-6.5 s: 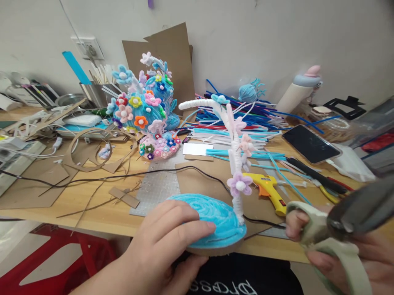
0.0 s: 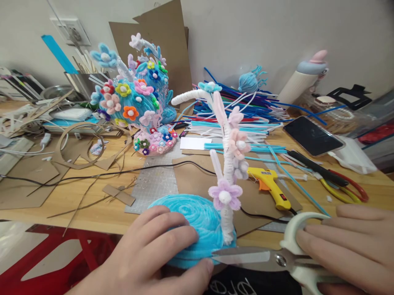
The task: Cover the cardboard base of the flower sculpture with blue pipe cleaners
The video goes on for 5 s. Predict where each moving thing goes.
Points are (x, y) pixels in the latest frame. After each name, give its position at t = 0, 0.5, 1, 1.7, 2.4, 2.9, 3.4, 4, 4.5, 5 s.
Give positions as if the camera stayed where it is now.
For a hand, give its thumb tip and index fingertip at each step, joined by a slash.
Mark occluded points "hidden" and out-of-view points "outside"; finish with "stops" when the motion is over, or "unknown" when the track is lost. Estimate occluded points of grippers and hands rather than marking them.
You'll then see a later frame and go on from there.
flower sculpture with blue oval base: (200, 223) (198, 224) (199, 219) (200, 221) (191, 225) (201, 234) (223, 215) (206, 223) (192, 226) (257, 258)
scissors with pale green handles: hidden hidden (299, 216) (272, 235) hidden hidden hidden outside stops
long light blue pipe cleaner: (310, 199) (310, 199) (310, 199) (310, 199) (310, 199) (310, 199) (310, 199) (337, 176) outside hidden
left hand: (197, 254)/(210, 264) (195, 258)/(207, 266) (183, 257)/(212, 248) (194, 278)/(183, 269) (170, 279)/(167, 221) (178, 283)/(190, 240) (200, 229)/(205, 220) (187, 242)/(185, 228) (170, 242)/(169, 229) (209, 235)/(203, 219)

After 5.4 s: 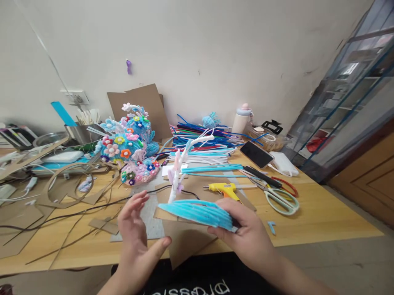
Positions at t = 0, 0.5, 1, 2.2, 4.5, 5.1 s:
flower sculpture with blue oval base: (192, 211) (177, 222) (170, 218) (174, 207) (184, 208) (183, 209)
yellow hot glue gun: (225, 191) (225, 191) (225, 191) (225, 191) (218, 214) (224, 220)
long light blue pipe cleaner: hidden hidden (202, 211) (236, 187) (254, 194) (254, 194)
left hand: (166, 231)/(148, 201) (170, 228)/(172, 228) (147, 221)/(154, 214) (159, 221)/(163, 209) (176, 218)/(179, 205) (176, 218)/(179, 205)
right hand: (207, 224)/(209, 218) (187, 236)/(186, 231) (194, 235)/(194, 209) (248, 191)/(240, 188) (223, 230)/(227, 232) (222, 243)/(230, 237)

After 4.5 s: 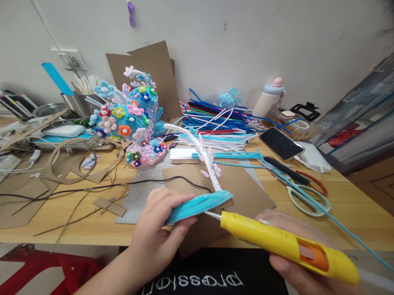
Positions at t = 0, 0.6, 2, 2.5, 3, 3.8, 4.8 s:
flower sculpture with blue oval base: (200, 203) (199, 204) (197, 204) (194, 205) (194, 207) (193, 208) (189, 207)
yellow hot glue gun: (286, 244) (285, 246) (308, 245) (299, 245) (324, 244) hidden (287, 233)
left hand: (189, 213)/(194, 200) (189, 214)/(194, 200) (184, 213)/(189, 200) (180, 213)/(186, 201) (178, 215)/(185, 203) (176, 217)/(183, 205) (168, 216)/(174, 205)
right hand: (270, 253)/(265, 246) (261, 265)/(264, 249) (281, 255)/(272, 236) (277, 257)/(268, 234) (302, 259)/(285, 227) unknown

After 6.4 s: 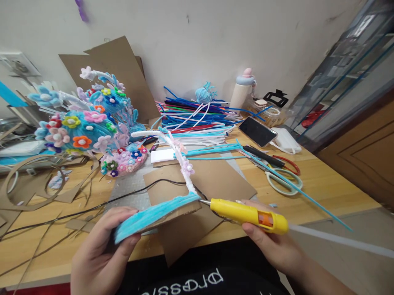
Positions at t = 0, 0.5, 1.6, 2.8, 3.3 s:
flower sculpture with blue oval base: (160, 214) (160, 213) (160, 215) (166, 208) (169, 210)
yellow hot glue gun: (247, 215) (244, 213) (220, 175) stops
long light blue pipe cleaner: (288, 182) (288, 182) (318, 204) (270, 187) (267, 223)
left hand: (132, 229)/(134, 217) (131, 229)/(132, 217) (132, 231)/(134, 219) (146, 223)/(151, 209) (152, 224)/(165, 208)
right hand: (239, 219)/(241, 227) (237, 217)/(236, 223) (255, 161)/(256, 157) (256, 176)/(240, 166) (240, 188)/(229, 178)

